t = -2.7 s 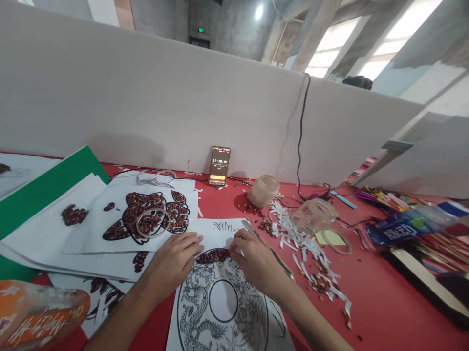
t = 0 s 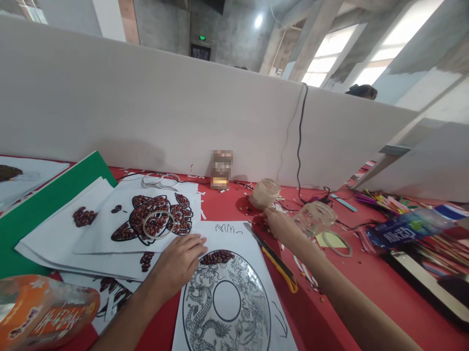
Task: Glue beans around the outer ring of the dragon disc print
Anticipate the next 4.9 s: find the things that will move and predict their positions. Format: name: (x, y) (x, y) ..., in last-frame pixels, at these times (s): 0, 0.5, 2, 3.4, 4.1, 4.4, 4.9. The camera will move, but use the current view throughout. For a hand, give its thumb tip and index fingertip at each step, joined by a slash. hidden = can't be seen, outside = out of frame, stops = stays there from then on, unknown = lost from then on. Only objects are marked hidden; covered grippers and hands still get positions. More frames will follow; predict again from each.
dark red bean: hidden (267, 223) (237, 255) (235, 255) hidden hidden hidden
right hand: (268, 221)/(266, 219) (276, 227)/(269, 227) (241, 256)/(236, 260) (248, 268)/(234, 255) (274, 225)/(264, 219) (269, 212)/(266, 213) (267, 218)/(265, 219)

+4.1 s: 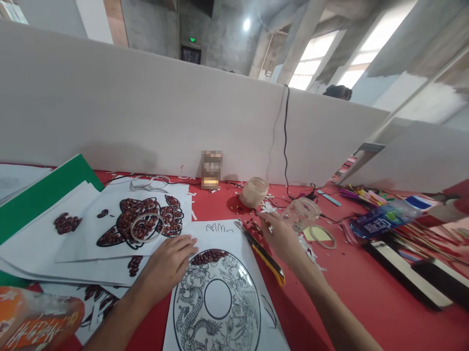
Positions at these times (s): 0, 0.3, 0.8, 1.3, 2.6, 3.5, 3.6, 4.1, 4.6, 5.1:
dark red bean: hidden hidden (252, 215) (231, 255) (225, 251) hidden hidden hidden hidden hidden
dark red bean: hidden hidden hidden hidden hidden hidden hidden (248, 214) (227, 253) (223, 257)
right hand: (262, 221)/(253, 216) (258, 209)/(255, 210) (256, 214)/(254, 216) (235, 254)/(231, 257) (231, 252)/(224, 248) (260, 221)/(253, 221) (260, 216)/(254, 217) (255, 217)/(251, 222) (232, 254)/(227, 256) (228, 258)/(223, 256)

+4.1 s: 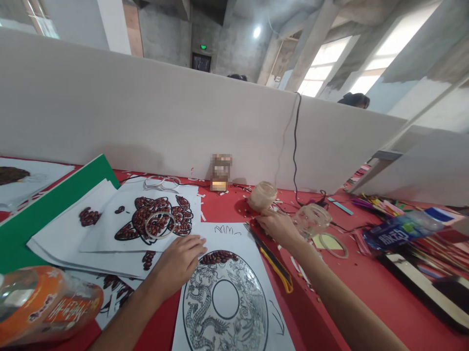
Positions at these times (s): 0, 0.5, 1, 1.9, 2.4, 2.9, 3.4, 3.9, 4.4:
dark red bean: (256, 218) (236, 255) (232, 259) hidden hidden hidden hidden hidden hidden
dark red bean: hidden hidden hidden hidden (258, 231) (246, 247) (230, 258) (227, 264) (228, 264)
right hand: (264, 222)/(260, 227) (241, 257)/(236, 258) (237, 261)/(232, 258) (236, 270)/(229, 260) (264, 229)/(259, 231) (251, 248)/(246, 249) (235, 261)/(230, 262) (231, 265)/(228, 269) (234, 265)/(230, 267)

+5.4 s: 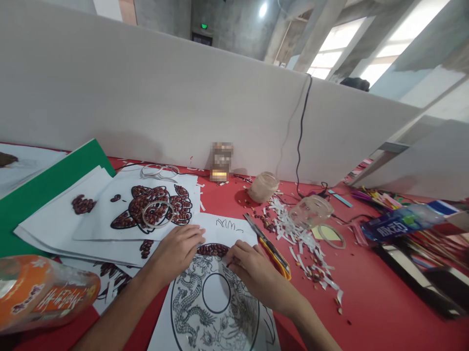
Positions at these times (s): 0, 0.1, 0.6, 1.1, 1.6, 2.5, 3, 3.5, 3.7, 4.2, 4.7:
dark red bean: hidden hidden hidden hidden hidden hidden (262, 214) (248, 247) (243, 248) (239, 249) (239, 247)
right hand: (234, 260)/(229, 266) (235, 259)/(232, 263) (230, 257)/(229, 262) (227, 265)/(221, 257) (234, 266)/(226, 253) (278, 217)/(269, 214) (267, 216)/(265, 219) (251, 249)/(246, 251) (246, 249)/(244, 253) (244, 250)/(239, 252) (243, 247)/(239, 250)

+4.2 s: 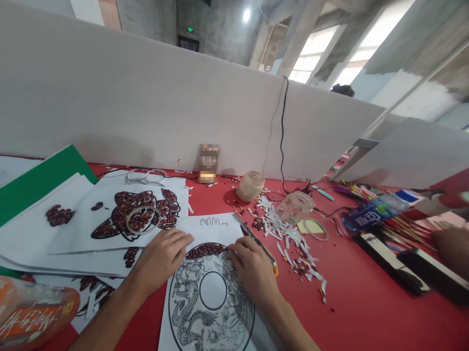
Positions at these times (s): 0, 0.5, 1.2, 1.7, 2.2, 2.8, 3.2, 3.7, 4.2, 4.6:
dragon disc print sheet: (213, 291) (213, 291) (213, 291) (213, 291) (209, 293) (198, 300) (197, 299) (209, 292) stops
dark red bean: (228, 249) (228, 247) (237, 243) (226, 246) (224, 252) hidden hidden hidden hidden hidden
right hand: (232, 249)/(228, 252) (231, 246)/(228, 250) (240, 241)/(236, 245) (230, 246)/(226, 251) (230, 252)/(225, 256) (223, 274)/(216, 265) (228, 274)/(216, 257) (227, 267)/(219, 252) (262, 207)/(257, 209) (258, 217)/(254, 218)

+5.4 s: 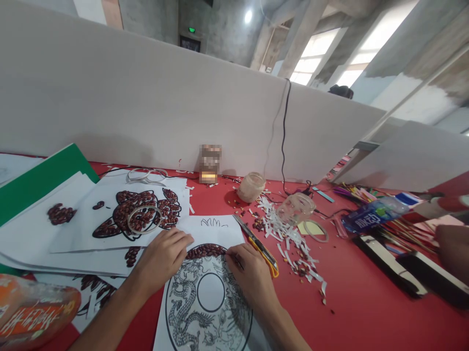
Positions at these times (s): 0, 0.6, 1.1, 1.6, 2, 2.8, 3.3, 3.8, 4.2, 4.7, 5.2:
right hand: (231, 255)/(227, 257) (238, 271)/(223, 257) (233, 267)/(223, 262) (234, 255)/(229, 256) (231, 254)/(229, 258) (240, 252)/(226, 245) (240, 267)/(222, 250) (212, 283)/(207, 249) (240, 234)/(233, 221) (252, 221)/(250, 226) (263, 226)/(255, 225)

